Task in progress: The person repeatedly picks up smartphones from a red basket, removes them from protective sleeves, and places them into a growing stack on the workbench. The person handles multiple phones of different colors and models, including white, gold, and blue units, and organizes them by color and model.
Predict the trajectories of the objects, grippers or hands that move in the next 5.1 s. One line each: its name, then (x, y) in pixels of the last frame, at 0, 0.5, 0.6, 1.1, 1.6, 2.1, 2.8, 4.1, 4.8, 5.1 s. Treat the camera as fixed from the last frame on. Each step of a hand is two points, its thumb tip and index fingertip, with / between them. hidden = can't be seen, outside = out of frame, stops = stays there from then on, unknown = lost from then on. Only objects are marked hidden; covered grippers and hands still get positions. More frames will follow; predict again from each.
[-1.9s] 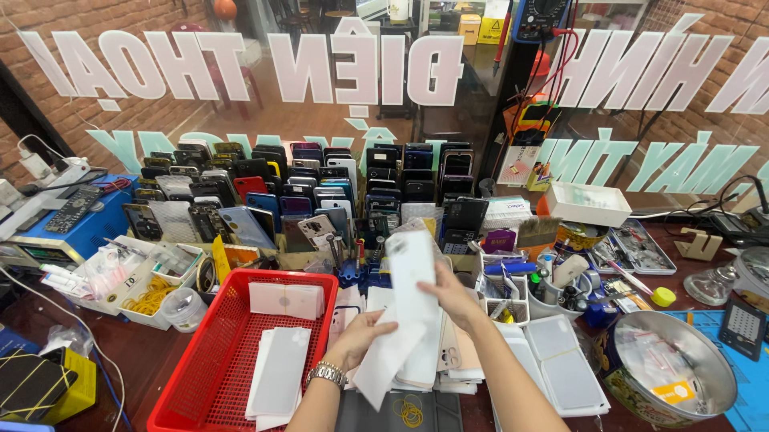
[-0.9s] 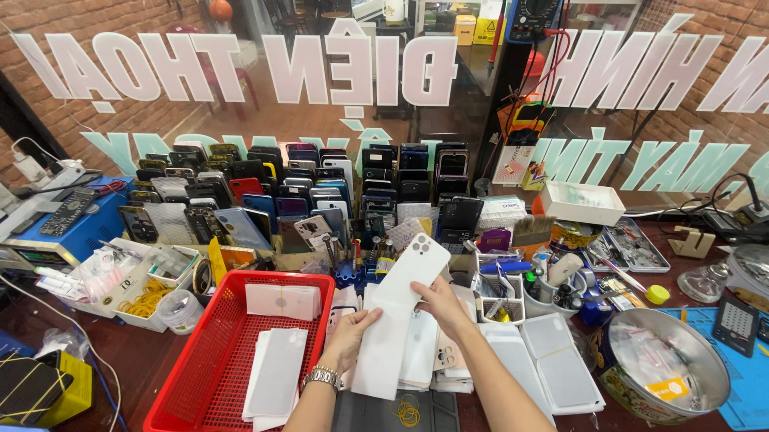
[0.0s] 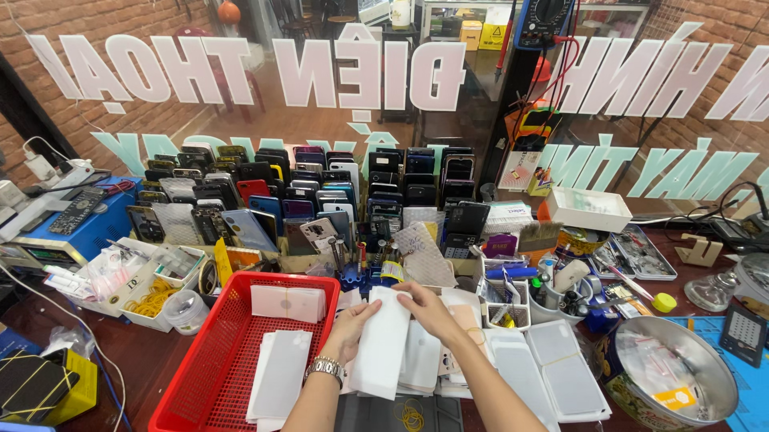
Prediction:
white protective sleeve: (382, 343) (334, 318) (306, 324) (273, 374) stops
white phone back panel: (422, 356) (422, 356) (422, 356) (422, 356) (422, 356) (421, 353) (420, 348) (422, 293) (411, 335) (413, 335)
white sleeve with handwriting: hidden hidden (380, 325) (380, 325) (376, 330) (396, 309) (383, 322) (358, 303) (368, 309) (375, 321)
left hand: (379, 303)/(387, 308) (324, 307)/(326, 299) (298, 313)/(297, 306) (266, 365)/(252, 354) (365, 324)/(360, 318) (394, 307)/(385, 299) (378, 303)/(379, 310) (341, 292)/(344, 285) (331, 285)/(325, 272) (378, 299)/(368, 290)
right hand: (396, 299)/(392, 288) (355, 298)/(358, 279) (334, 309)/(333, 284) (291, 360)/(293, 360) (381, 323)/(406, 304) (401, 308)/(411, 302) (424, 330)/(449, 311) (434, 276)/(447, 250) (397, 305)/(405, 315) (392, 308)/(403, 310)

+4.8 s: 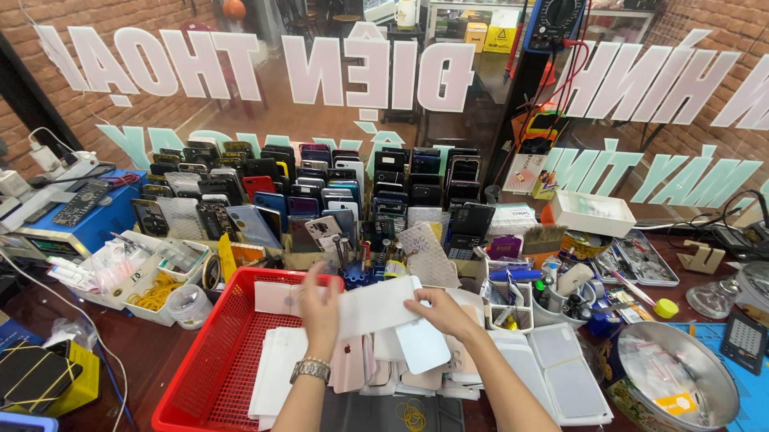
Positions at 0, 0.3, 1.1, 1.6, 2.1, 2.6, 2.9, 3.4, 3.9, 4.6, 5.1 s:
white phone back panel: (419, 334) (422, 333) (430, 258) (438, 256) (444, 251) (433, 249) (432, 251) (427, 252) (424, 257) (381, 304) hidden
white sleeve with handwriting: (375, 307) (383, 319) (379, 332) (382, 334) (385, 335) (393, 342) (390, 334) (387, 330) (391, 332) (378, 331) (286, 335)
left hand: (339, 282)/(333, 269) (386, 298)/(375, 288) (384, 303)/(378, 310) (387, 302)/(383, 308) (389, 305)/(384, 311) (399, 310)/(392, 314) (396, 306)/(390, 309) (397, 310)/(386, 312) (394, 308)/(389, 312) (371, 292)/(375, 296) (280, 314)/(275, 308)
right hand: (404, 304)/(412, 314) (399, 307)/(410, 309) (440, 261)/(441, 244) (445, 261)/(448, 244) (454, 254)/(459, 236) (441, 253)/(453, 239) (442, 255)/(453, 243) (438, 256)/(449, 244) (435, 259)/(446, 247) (396, 277)/(393, 260) (310, 314)/(314, 287)

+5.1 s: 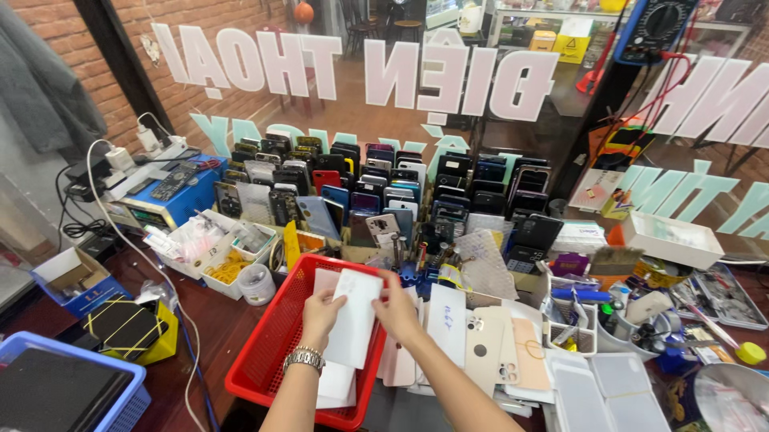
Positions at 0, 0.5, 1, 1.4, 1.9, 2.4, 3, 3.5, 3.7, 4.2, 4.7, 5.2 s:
white sleeve with handwriting: (352, 318) (344, 350) (353, 350) stops
gold phone back panel: (482, 350) (482, 350) (479, 350) (486, 349) (492, 345) (494, 347) (465, 331) (467, 335) (473, 335) (509, 246) (492, 277) (478, 304)
white sleeve marked 12-6.7: (447, 324) (447, 324) (450, 323) (456, 328) (426, 291) (428, 296) (429, 311) (442, 305) (438, 302) (447, 291) (424, 275) (447, 281)
left hand: (346, 297)/(341, 292) (339, 325)/(327, 312) (441, 317)/(428, 304) (449, 344)/(437, 336) (416, 295)/(420, 289) (425, 299)/(438, 287) (434, 306)/(434, 313) (437, 288)/(422, 278) (426, 275)/(428, 278) (450, 291)/(443, 292) (403, 265)/(410, 254) (381, 266)/(413, 266)
right hand: (375, 302)/(381, 277) (352, 323)/(351, 313) (485, 334)/(500, 313) (482, 354)/(513, 317) (495, 345)/(529, 310) (498, 346)/(527, 311) (472, 316)/(466, 297) (457, 300)/(454, 303) (464, 297)/(457, 299) (523, 255)/(547, 243) (506, 278)/(519, 256) (479, 284)/(477, 292)

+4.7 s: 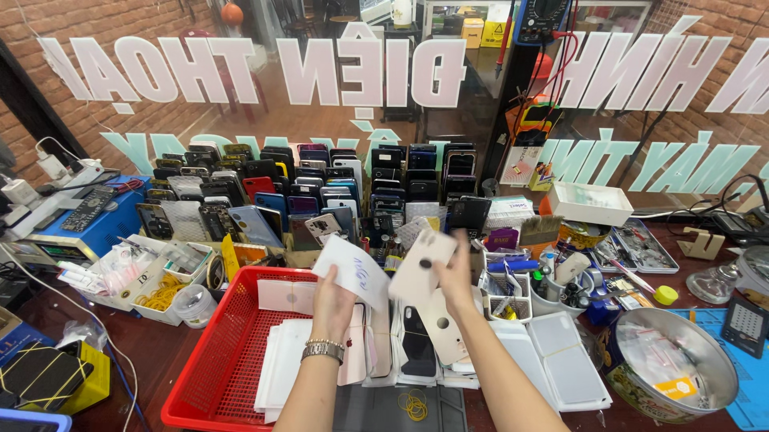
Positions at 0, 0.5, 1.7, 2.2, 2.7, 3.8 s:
gold phone back panel: (424, 264) (414, 291) (435, 258) (437, 241) (427, 242) (378, 299)
white sleeve marked 12-6.7: (354, 272) (377, 275) (368, 307) (381, 301) (384, 301) (376, 314)
left hand: (333, 267)/(340, 255) (308, 271)/(344, 265) (377, 289)/(379, 292) (386, 294)/(381, 296) (388, 291)/(385, 287) (382, 314)/(385, 312)
right hand: (435, 263)/(444, 240) (409, 273)/(409, 280) (439, 252)/(433, 245) (447, 247)/(460, 231) (438, 247)/(450, 231) (387, 271)/(383, 257)

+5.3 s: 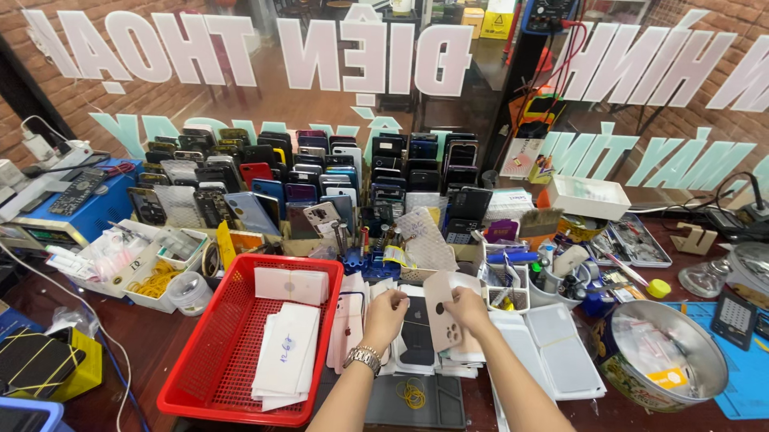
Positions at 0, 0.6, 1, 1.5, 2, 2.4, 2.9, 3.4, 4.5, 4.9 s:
gold phone back panel: (441, 310) (444, 274) (413, 310) (413, 316) (420, 315) stops
rubber-banded bundle of peach panels: (469, 330) (469, 330) (482, 316) (474, 320) (468, 326) (470, 321) (474, 314) (473, 320) (460, 327) (460, 327)
left hand: (405, 298)/(403, 296) (432, 288)/(432, 280) (405, 324)/(401, 313) (396, 324)/(388, 310) (423, 317)/(418, 309) (459, 323)/(431, 299) (476, 344)/(452, 295) (480, 341)/(459, 296) (389, 254)/(429, 277) (394, 258)/(408, 285)
right hand: (444, 303)/(449, 295) (458, 266)/(450, 269) (444, 326)/(470, 300) (460, 298)/(473, 281) (465, 286)/(470, 287) (474, 285)/(478, 287) (482, 284)/(489, 279) (478, 296)/(482, 294) (458, 269)/(451, 262) (460, 258)/(454, 251)

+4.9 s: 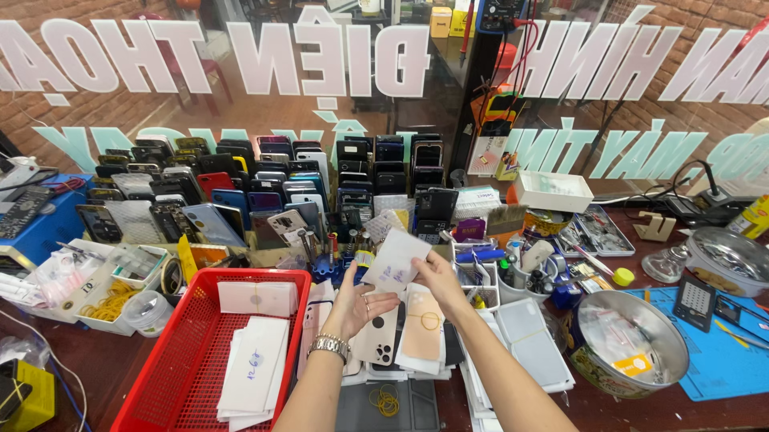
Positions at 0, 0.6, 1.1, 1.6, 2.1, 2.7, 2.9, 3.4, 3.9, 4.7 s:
white sleeve marked 12-6.7: (255, 364) (255, 364) (255, 364) (255, 364) (255, 364) (255, 364) (251, 365) (244, 360) (276, 291) (353, 312)
gold phone back panel: (379, 328) (379, 328) (379, 328) (381, 316) (372, 313) (314, 279) (294, 277) (277, 281) (315, 263) (373, 269)
rubber-banded bundle of peach panels: (422, 329) (422, 322) (410, 306) (429, 321) (426, 327) (429, 320) stops
white sleeve marked 11 pro: (395, 263) (451, 309) (450, 309) hidden hidden hidden hidden hidden hidden hidden
left hand: (352, 262)/(371, 289) (428, 316)/(406, 306) (413, 300)/(404, 300) (384, 309)/(372, 297) (370, 315)/(364, 310) (254, 285)/(249, 284) (251, 333)/(234, 331) (249, 358)/(231, 356) (285, 282)/(301, 272) (364, 291)/(361, 287)
right hand: (418, 258)/(413, 251) (461, 289)/(466, 279) (459, 290)/(462, 280) (433, 308)/(449, 290) (415, 300)/(416, 275) (327, 286)/(325, 275) (311, 280)/(313, 271) (299, 282)/(301, 271) (330, 259)/(327, 252) (376, 267)/(377, 271)

